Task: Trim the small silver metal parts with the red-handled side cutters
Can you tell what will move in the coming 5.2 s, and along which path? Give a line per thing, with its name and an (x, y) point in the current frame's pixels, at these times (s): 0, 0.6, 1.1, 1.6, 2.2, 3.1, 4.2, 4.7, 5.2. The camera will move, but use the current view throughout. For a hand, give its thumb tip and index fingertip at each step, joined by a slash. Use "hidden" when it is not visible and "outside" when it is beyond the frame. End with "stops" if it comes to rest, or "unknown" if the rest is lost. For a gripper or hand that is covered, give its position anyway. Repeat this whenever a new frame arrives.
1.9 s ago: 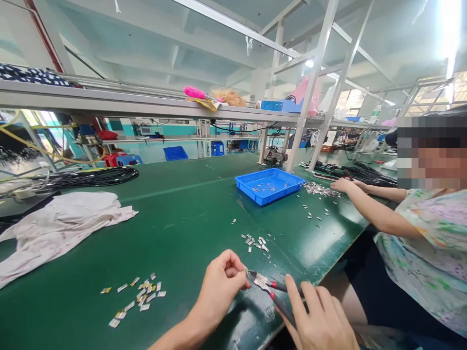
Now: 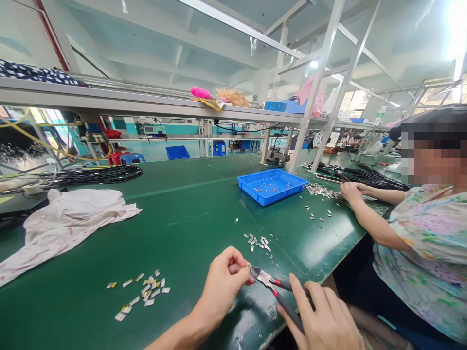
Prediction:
right hand: (287, 303)/(293, 277) (288, 302)/(291, 276) (293, 302)/(292, 280) (287, 305)/(292, 279) (285, 306)/(291, 281) (278, 310)/(287, 325) (273, 308)/(285, 340) (277, 313)/(286, 290) unknown

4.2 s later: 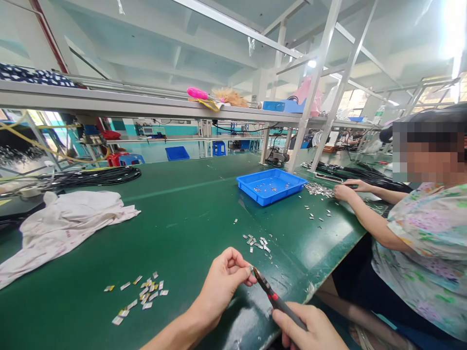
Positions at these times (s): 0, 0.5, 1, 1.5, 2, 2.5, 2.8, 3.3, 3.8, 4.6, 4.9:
red-handled side cutters: (274, 297) (273, 294) (276, 293) (280, 293) (276, 282) (278, 272) (284, 240) (281, 235) stops
left hand: (252, 271)/(244, 266) (252, 271)/(246, 269) (254, 270)/(245, 267) (249, 265)/(240, 265) (253, 268)/(245, 268) (253, 272)/(247, 269) (250, 265)/(246, 264) (245, 266)/(243, 262) (245, 267)/(243, 263) (248, 262)/(245, 262) (247, 263)/(244, 262)
right hand: (272, 310)/(285, 342) (277, 314)/(285, 292) unknown

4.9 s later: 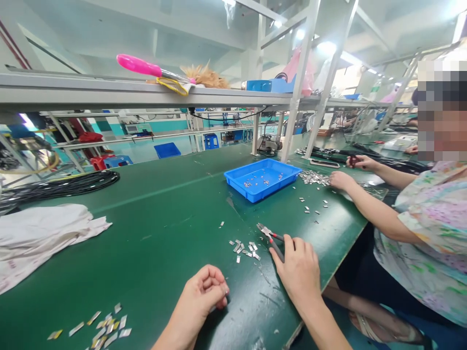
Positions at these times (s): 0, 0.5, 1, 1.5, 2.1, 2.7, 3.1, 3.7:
small silver metal part: (227, 290) (226, 280) (234, 248) (253, 186) hidden hidden hidden hidden
left hand: (229, 286)/(224, 286) (232, 279)/(224, 282) (241, 245)/(235, 248) (257, 184)/(254, 184) (256, 222)/(252, 219) (243, 230)/(248, 231) (246, 241)/(256, 240) (247, 242)/(255, 239)

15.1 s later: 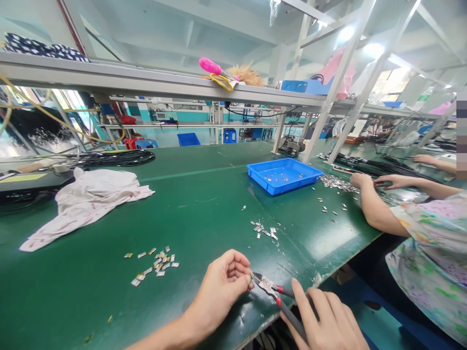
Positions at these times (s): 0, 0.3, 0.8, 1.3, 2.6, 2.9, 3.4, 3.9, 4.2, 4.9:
red-handled side cutters: (279, 296) (278, 297) (280, 296) (279, 294) (278, 299) (278, 296) (277, 296) (278, 296) (281, 291) (293, 232)
right hand: (293, 309)/(295, 283) (294, 311)/(293, 289) (299, 310)/(297, 284) (297, 308)/(297, 282) (289, 316)/(291, 293) (296, 308)/(295, 285) (295, 309)/(294, 286) (295, 312)/(295, 285) (289, 307)/(292, 290) (294, 241)/(304, 234)

